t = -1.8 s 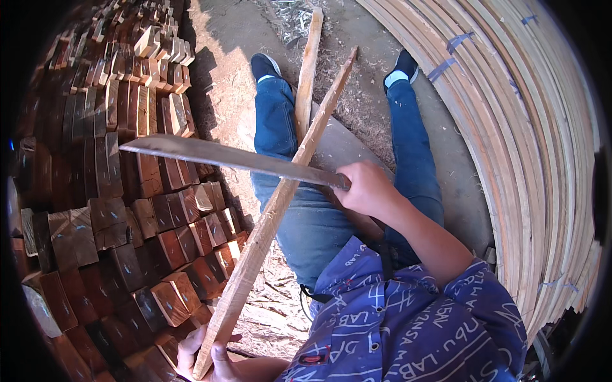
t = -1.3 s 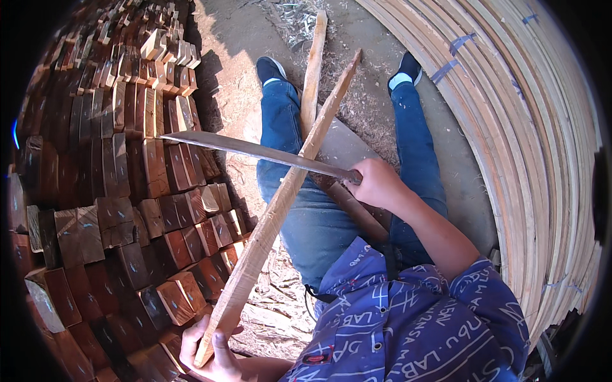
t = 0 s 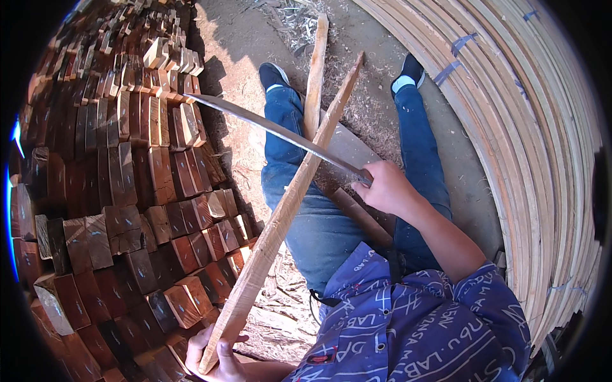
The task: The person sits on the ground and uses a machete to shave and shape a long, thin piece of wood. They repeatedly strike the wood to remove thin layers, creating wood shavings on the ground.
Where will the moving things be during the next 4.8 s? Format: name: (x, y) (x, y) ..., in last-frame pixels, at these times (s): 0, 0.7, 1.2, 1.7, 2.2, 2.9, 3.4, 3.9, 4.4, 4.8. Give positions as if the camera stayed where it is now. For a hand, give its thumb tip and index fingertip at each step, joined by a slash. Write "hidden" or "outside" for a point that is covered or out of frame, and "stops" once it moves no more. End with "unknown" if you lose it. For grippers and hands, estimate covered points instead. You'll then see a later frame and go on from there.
long steel machete: (295, 138) (292, 137) (312, 108) (404, 138) (422, 148) (351, 154) (397, 143) (311, 200) (345, 151) (309, 192)
long tapered wooden slat with notched tip: (295, 194) (291, 186) (287, 191) (289, 188) (316, 218) (335, 272) (345, 265) (367, 274) (371, 251) (349, 237)
left hand: (216, 342)/(208, 332) (209, 323)/(203, 318) (206, 329)/(203, 322) (216, 336)/(203, 327) (281, 347)/(275, 342) (340, 365)/(331, 362) (351, 363)/(343, 361) (367, 381)/(353, 375) (356, 375)/(349, 372) (331, 375)/(319, 375)
right hand: (357, 186)/(365, 182) (354, 166)/(360, 167) (370, 142)/(375, 139) (422, 185)/(431, 187) (423, 198)/(429, 204) (384, 227)/(391, 220) (390, 221)/(398, 227) (395, 217)/(400, 208) (409, 180)/(417, 176) (388, 207)/(397, 203)

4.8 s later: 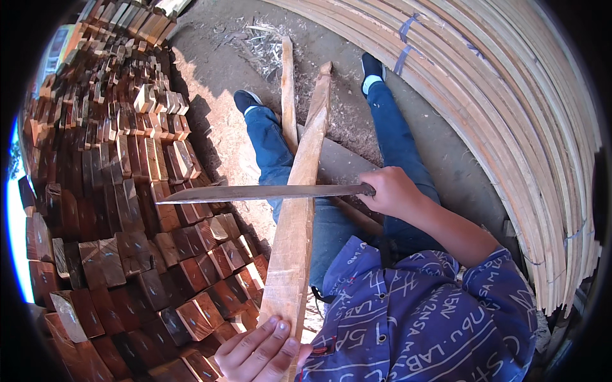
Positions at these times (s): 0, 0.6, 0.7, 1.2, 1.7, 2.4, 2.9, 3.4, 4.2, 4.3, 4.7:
long steel machete: (284, 192) (264, 210) (295, 158) (273, 184) (268, 179) (265, 181) (274, 175) (311, 132) (262, 167) (285, 133) (259, 153)
long tapered wooden slat with notched tip: (297, 205) (290, 221) (291, 214) (291, 214) (282, 211) (280, 205) (289, 205) (270, 209) (230, 241) (228, 236) (216, 228)
left hand: (308, 344)/(293, 342) (291, 341)/(268, 327) (294, 339)/(270, 326) (291, 337)/(273, 327) (271, 336)/(251, 324) (235, 333)/(226, 319) (255, 328)/(249, 317) (256, 320)/(251, 303) (238, 320)/(224, 307) (231, 316)/(221, 305) (218, 313)/(208, 306)
right hand: (359, 191)/(367, 185) (345, 203)/(344, 192) (359, 181)/(362, 176) (347, 187)/(349, 179) (344, 184)/(342, 172) (338, 184)/(338, 173) (346, 184)/(348, 176) (359, 162)/(363, 156) (330, 173)/(335, 165) (339, 153)/(345, 148) (319, 169)/(327, 163)

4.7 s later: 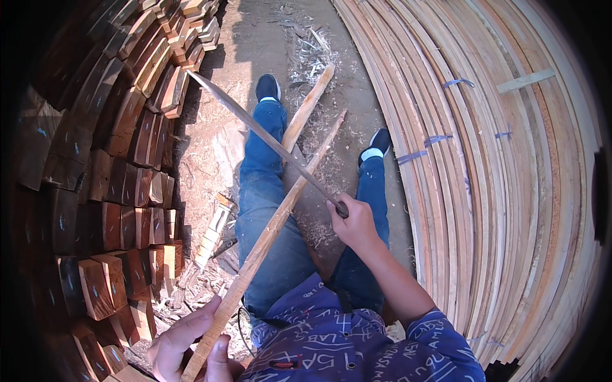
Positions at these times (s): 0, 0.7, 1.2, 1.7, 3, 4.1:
long steel machete: (282, 151) (299, 135) (365, 152) (289, 153) (246, 195) (316, 168)
long tapered wooden slat with notched tip: (279, 220) (273, 201) (275, 195) (298, 218) (286, 294) (391, 262)
left hand: (219, 333)/(220, 325) (170, 319)/(188, 307) (153, 323)/(135, 302) (192, 319)/(187, 304) (240, 331)/(229, 303) (332, 353)/(337, 327)
right hand: (330, 205)/(337, 204) (342, 176)/(346, 172) (366, 197)/(370, 200) (327, 196)/(333, 194) (310, 248)/(316, 244) (342, 237)/(346, 235)

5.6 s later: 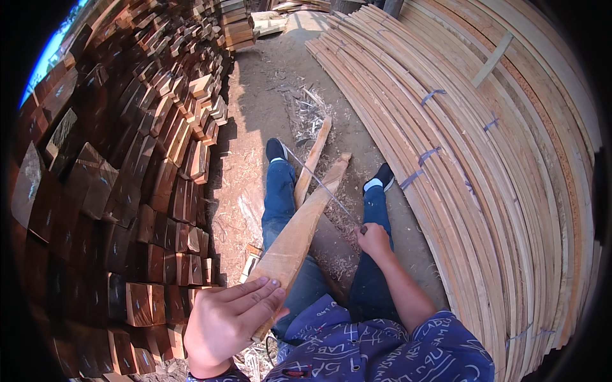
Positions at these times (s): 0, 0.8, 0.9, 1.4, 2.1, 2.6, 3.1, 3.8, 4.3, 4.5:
long steel machete: (330, 194) (311, 191) (301, 197) (339, 198) (304, 199) (326, 190) (379, 220) (362, 239) (352, 219) (326, 211)
long tapered wooden slat with notched tip: (301, 227) (282, 219) (286, 219) (302, 231) (288, 233) (292, 229) (305, 214) (286, 237) (295, 266) (311, 256)
left hand: (283, 313)/(280, 295) (263, 307)/(245, 279) (268, 308)/(252, 280) (300, 309)/(289, 290) (280, 302)/(265, 279) (276, 309)/(260, 288) (263, 298)/(242, 286) (208, 293)/(214, 281) (263, 315)/(255, 306) (288, 320)/(276, 314)
right hand: (356, 230)/(363, 235) (340, 232)/(348, 236) (340, 232)/(347, 234) (351, 241)/(357, 246) (346, 238)/(351, 242) (347, 235)/(351, 237) (377, 236)/(382, 240) (374, 273)/(381, 276) (352, 275)/(359, 276) (337, 273)/(345, 271)

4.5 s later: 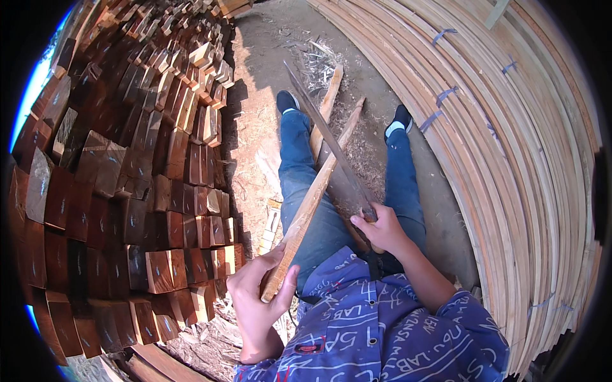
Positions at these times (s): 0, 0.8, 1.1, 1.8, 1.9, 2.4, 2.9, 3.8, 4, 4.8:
long steel machete: (337, 151) (331, 161) (328, 167) (321, 157) (322, 154) (306, 168) (318, 147) (272, 171) (281, 169) (272, 180)
long tapered wooden slat with notched tip: (316, 194) (337, 188) (337, 186) (321, 181) (316, 178) (310, 179) (316, 177) (303, 181) (300, 180) (306, 183)
left hand: (294, 267)/(280, 260) (331, 286)/(328, 276) (332, 289)/(328, 283) (299, 277)/(286, 270) (283, 273)/(271, 263) (281, 270)/(266, 263) (288, 272)/(271, 265) (266, 264)/(248, 257) (260, 261)/(245, 251) (278, 265)/(260, 255)
right hand: (353, 218)/(362, 216) (375, 195)/(381, 195) (377, 202)/(384, 201) (344, 213)/(350, 216) (349, 206)/(348, 217) (344, 202)/(355, 203) (359, 183)/(363, 185) (333, 198)/(337, 196) (340, 195)/(343, 193) (342, 196)/(347, 194)

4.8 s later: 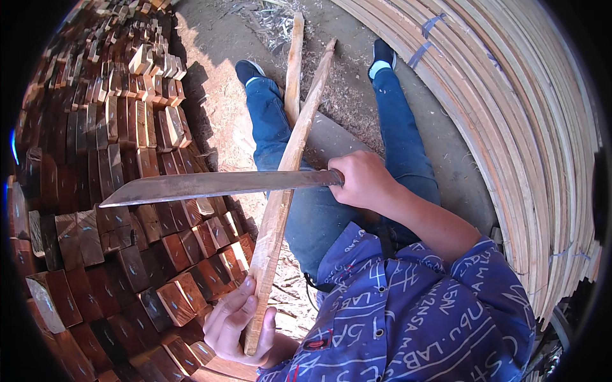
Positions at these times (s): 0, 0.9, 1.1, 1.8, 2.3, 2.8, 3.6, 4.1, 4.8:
long steel machete: (249, 181) (253, 171) (282, 137) (282, 143) (289, 138) (284, 135) (304, 109) (283, 136) (302, 125)
long tapered wooden slat with notched tip: (281, 193) (278, 189) (280, 186) (282, 187) (279, 182) (280, 177) (283, 168) (281, 165) (289, 180)
left hand: (275, 304)/(252, 300) (266, 301)/(247, 296) (269, 304)/(249, 294) (276, 299)/(255, 297) (265, 298)/(245, 294) (266, 300)/(245, 295) (262, 298)/(241, 293) (259, 304)/(237, 299) (270, 293)/(256, 284)
right hand: (335, 177)/(341, 172) (338, 181)/(339, 173) (350, 160)/(350, 153) (355, 166)/(357, 160) (358, 163)/(360, 157) (354, 162)/(359, 157) (362, 141)/(365, 139) (353, 150)/(356, 147) (349, 169)/(356, 165)

